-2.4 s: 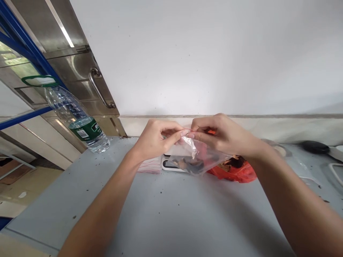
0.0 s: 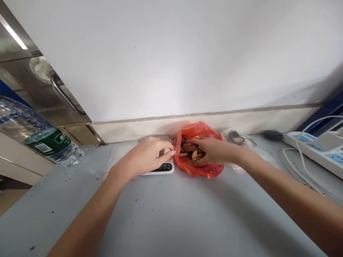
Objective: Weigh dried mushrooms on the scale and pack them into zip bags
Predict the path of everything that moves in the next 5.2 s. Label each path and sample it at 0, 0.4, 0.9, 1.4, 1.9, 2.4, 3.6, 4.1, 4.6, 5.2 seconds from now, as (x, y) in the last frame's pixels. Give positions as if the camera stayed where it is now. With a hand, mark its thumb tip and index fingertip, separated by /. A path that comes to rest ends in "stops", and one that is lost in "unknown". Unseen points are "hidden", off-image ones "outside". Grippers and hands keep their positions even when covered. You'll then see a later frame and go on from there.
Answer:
red plastic bag of dried mushrooms: (199, 151) (198, 151) (198, 151) (197, 151) (198, 150) (188, 154) stops
handful of dark and pale dried mushrooms: hidden hidden hidden hidden hidden (198, 131) (152, 148) stops
left hand: (172, 150)/(164, 163) (165, 150)/(158, 162) (164, 150)/(157, 161) (175, 168)/(181, 165) (178, 158)/(178, 166) (151, 140)/(151, 147) (132, 162)/(132, 161) (134, 161)/(132, 159) (117, 172)/(124, 167) (116, 155)/(112, 154)
right hand: (195, 162)/(188, 152) (193, 153)/(188, 143) (197, 144)/(190, 142) (192, 159)/(188, 153) (198, 144)/(199, 145) (191, 135)/(193, 136) (179, 143)/(181, 140) (193, 146)/(196, 146) (155, 140)/(156, 139) (145, 143)/(143, 145)

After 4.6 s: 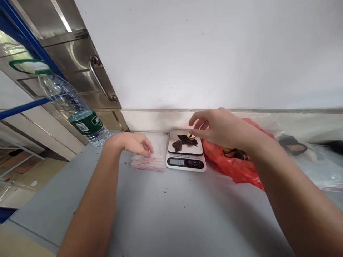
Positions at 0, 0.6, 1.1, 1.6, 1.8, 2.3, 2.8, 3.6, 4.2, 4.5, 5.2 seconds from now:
clear zip bag: hidden (140, 141) (161, 136) (166, 141) (169, 140) (154, 141) hidden hidden (166, 137) (172, 138) (192, 134)
handful of dark and pale dried mushrooms: (184, 141) (184, 141) hidden hidden hidden (181, 142) (183, 142) (189, 134) (170, 136) (177, 147) (190, 146)
left hand: (147, 159)/(150, 156) (148, 142)/(143, 140) (167, 133)/(164, 118) (175, 164)/(179, 120) (174, 165)/(177, 122) (164, 152)/(161, 125) unknown
right hand: (190, 132)/(190, 131) (179, 134)/(176, 136) (165, 130)/(172, 147) (168, 114)/(160, 127) (173, 112)/(163, 129) (176, 129)/(179, 126) (180, 143)/(179, 147) (181, 138)/(179, 136) (187, 120)/(176, 108) (191, 122)/(193, 127) (207, 123)/(208, 120)

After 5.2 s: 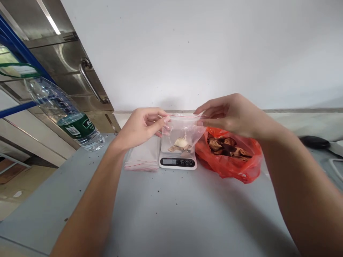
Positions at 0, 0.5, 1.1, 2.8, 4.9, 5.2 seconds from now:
clear zip bag: (181, 134) (182, 138) (182, 140) (201, 142) (281, 146) (281, 146)
handful of dark and pale dried mushrooms: (181, 146) (180, 148) (179, 149) (186, 151) (272, 137) (272, 137)
left hand: (175, 119)/(172, 124) (173, 121)/(173, 125) (177, 121)/(175, 125) (204, 120)/(208, 127) (204, 147)/(201, 150) (218, 163)/(209, 157)
right hand: (194, 123)/(196, 121) (193, 130)/(211, 132) (189, 129)/(202, 135) unknown

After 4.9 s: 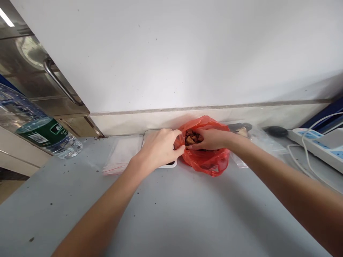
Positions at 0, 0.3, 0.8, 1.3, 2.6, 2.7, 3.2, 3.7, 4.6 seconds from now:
left hand: (180, 146)/(178, 148) (192, 160)/(185, 154) (189, 167)/(178, 167) (187, 161)/(181, 160) (142, 151)/(144, 140) (141, 150)/(142, 140) (130, 160)/(130, 149) (118, 165)/(120, 166) (119, 130)/(113, 126)
right hand: (188, 147)/(196, 142) (193, 150)/(196, 142) (206, 151)/(206, 146) (207, 147)/(203, 143) (155, 142)/(153, 130) (157, 138)/(156, 129) (160, 134)/(159, 130) (188, 143)/(180, 144) (136, 136)/(138, 146)

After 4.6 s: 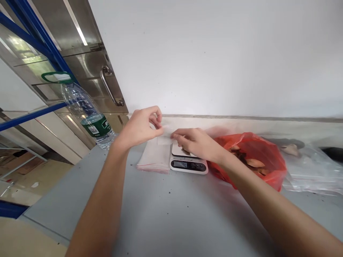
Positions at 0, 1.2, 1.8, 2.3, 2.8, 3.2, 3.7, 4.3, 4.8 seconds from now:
clear zip bag: (160, 136) (162, 143) (168, 146) (166, 146) (163, 146) (165, 146) (162, 146) stops
handful of brown dried mushrooms: (185, 148) (185, 142) (192, 136) (175, 140) (157, 155) (158, 155) (155, 156) stops
left hand: (164, 129)/(159, 125) (171, 153)/(167, 132) (179, 157)/(175, 138) (187, 152)/(183, 137) (181, 147)/(175, 129) (183, 149)/(179, 133) (181, 149)/(178, 137) (177, 147)/(172, 134) (180, 149)/(174, 141)
right hand: (175, 137)/(177, 147) (189, 147)/(186, 149) (193, 143)/(187, 139) (179, 142)/(175, 129) (207, 141)/(200, 136) (208, 143)/(201, 139) (200, 134)/(193, 128) (177, 143)/(179, 145) (182, 145)/(182, 146)

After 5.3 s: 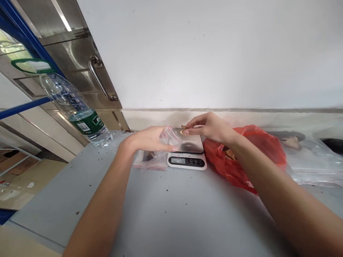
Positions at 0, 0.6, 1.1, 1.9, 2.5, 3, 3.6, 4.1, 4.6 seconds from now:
clear zip bag: (160, 146) (168, 139) (195, 133) (195, 133) (200, 142) (196, 139) (199, 144) (198, 140) (200, 135)
handful of brown dried mushrooms: (148, 155) (162, 150) (196, 146) (191, 147) (196, 155) (191, 152) (194, 156) (195, 153) (197, 150)
left hand: (181, 150)/(175, 139) (187, 138)/(184, 127) (201, 121)/(198, 119) (189, 117)/(185, 120) (195, 121)/(193, 127) (197, 119)/(194, 121) (200, 122)/(195, 129) (196, 120)/(193, 125) (199, 118)/(191, 125)
right hand: (181, 134)/(185, 134) (182, 122)/(179, 121) (194, 124)/(217, 123) (212, 125)/(222, 127) (209, 128)/(234, 135) (203, 128)/(219, 135) (199, 130)/(213, 137) (202, 128)/(215, 136) (215, 124)/(227, 132)

